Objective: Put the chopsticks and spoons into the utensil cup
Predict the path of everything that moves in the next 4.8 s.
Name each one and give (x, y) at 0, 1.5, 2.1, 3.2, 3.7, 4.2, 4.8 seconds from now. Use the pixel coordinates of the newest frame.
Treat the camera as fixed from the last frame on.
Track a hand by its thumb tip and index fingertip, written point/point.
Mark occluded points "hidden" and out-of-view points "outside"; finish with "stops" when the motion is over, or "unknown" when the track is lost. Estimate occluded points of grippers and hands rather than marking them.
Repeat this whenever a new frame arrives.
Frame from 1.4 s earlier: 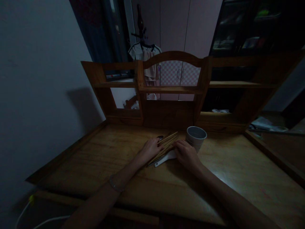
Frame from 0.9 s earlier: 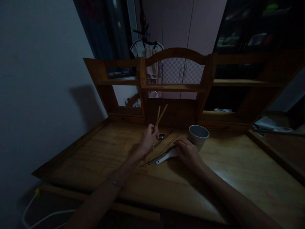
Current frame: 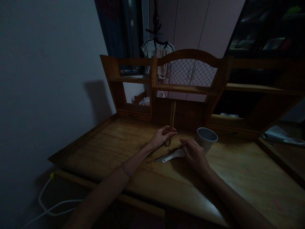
light wooden chopstick pair: (171, 124) (177, 123) (179, 126) (200, 112) (260, 105) (224, 124) (216, 124)
left hand: (175, 133)/(176, 131) (177, 137)/(177, 138) (177, 140)/(177, 140) (178, 140)/(178, 140) (176, 137)/(177, 138) (172, 135)/(174, 136) (174, 135)/(174, 138)
right hand: (184, 146)/(180, 142) (179, 113)/(179, 116) (182, 119)/(180, 120) (208, 101)/(205, 106) (280, 95)/(274, 98) (224, 112)/(225, 117) (216, 113)/(218, 119)

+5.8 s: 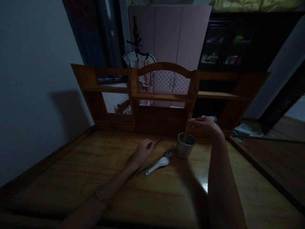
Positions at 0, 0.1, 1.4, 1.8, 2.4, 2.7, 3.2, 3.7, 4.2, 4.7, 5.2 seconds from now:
light wooden chopstick pair: (186, 132) (187, 130) (184, 138) stops
light wooden chopstick pair: (154, 162) (154, 162) (155, 159) (155, 160) (148, 141) (153, 135) (154, 136) (153, 139) (156, 139) stops
left hand: (154, 144)/(155, 145) (152, 144)/(154, 145) (159, 155)/(156, 155) (159, 159)/(155, 157) (151, 136)/(153, 138) (153, 137)/(155, 135) (156, 142)/(158, 141) (155, 142)/(157, 138) (158, 145)/(161, 142) (160, 148)/(162, 146) (161, 148)/(162, 145)
right hand: (190, 121)/(192, 125) (192, 117)/(194, 123) (212, 96)/(204, 102) (212, 96)/(203, 102) (185, 106)/(185, 113) (157, 126)/(157, 127) (156, 126)/(155, 126) (150, 133)/(153, 135) (156, 135)/(157, 136) (158, 132)/(156, 132) (158, 131)/(156, 131)

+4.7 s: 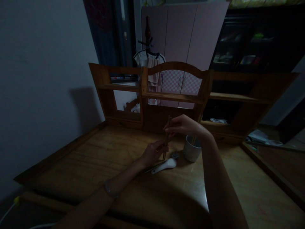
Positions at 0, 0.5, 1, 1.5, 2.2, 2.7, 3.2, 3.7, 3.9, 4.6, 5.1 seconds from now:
light wooden chopstick pair: (166, 139) (167, 138) (169, 136) (244, 115) (220, 130) (215, 134) (216, 133) (209, 135) stops
dark brown chopstick pair: (163, 148) (163, 148) (163, 148) (163, 148) (163, 148) (163, 148) (163, 148) (163, 148) (163, 148) (156, 147) (157, 148)
left hand: (167, 147)/(169, 146) (168, 148)/(170, 145) (168, 147)/(169, 146) (166, 145)/(171, 146) (165, 144)/(171, 150) (165, 145)/(171, 151) (166, 145)/(171, 151) (159, 143)/(159, 142) (159, 147)/(158, 147) (157, 146)/(157, 145) (159, 150)/(156, 150)
right hand: (167, 131)/(165, 131) (168, 130)/(166, 130) (167, 129)/(167, 130) (255, 111)/(252, 113) (215, 123)/(214, 125) (209, 127)/(209, 129) (208, 128)/(205, 130) unknown

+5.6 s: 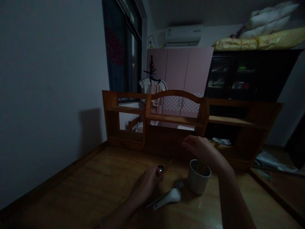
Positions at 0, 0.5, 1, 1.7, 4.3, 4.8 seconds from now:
dark brown chopstick pair: (162, 173) (163, 162) (164, 161) (169, 163) stops
left hand: (162, 175)/(160, 175) (164, 165)/(164, 165) (166, 168)/(164, 167) (167, 170)/(169, 169) (169, 170)/(170, 174) (169, 170)/(170, 173)
right hand: (186, 143)/(184, 144) (182, 146)/(183, 150) (166, 153)/(164, 153) (172, 151)/(171, 153) unknown

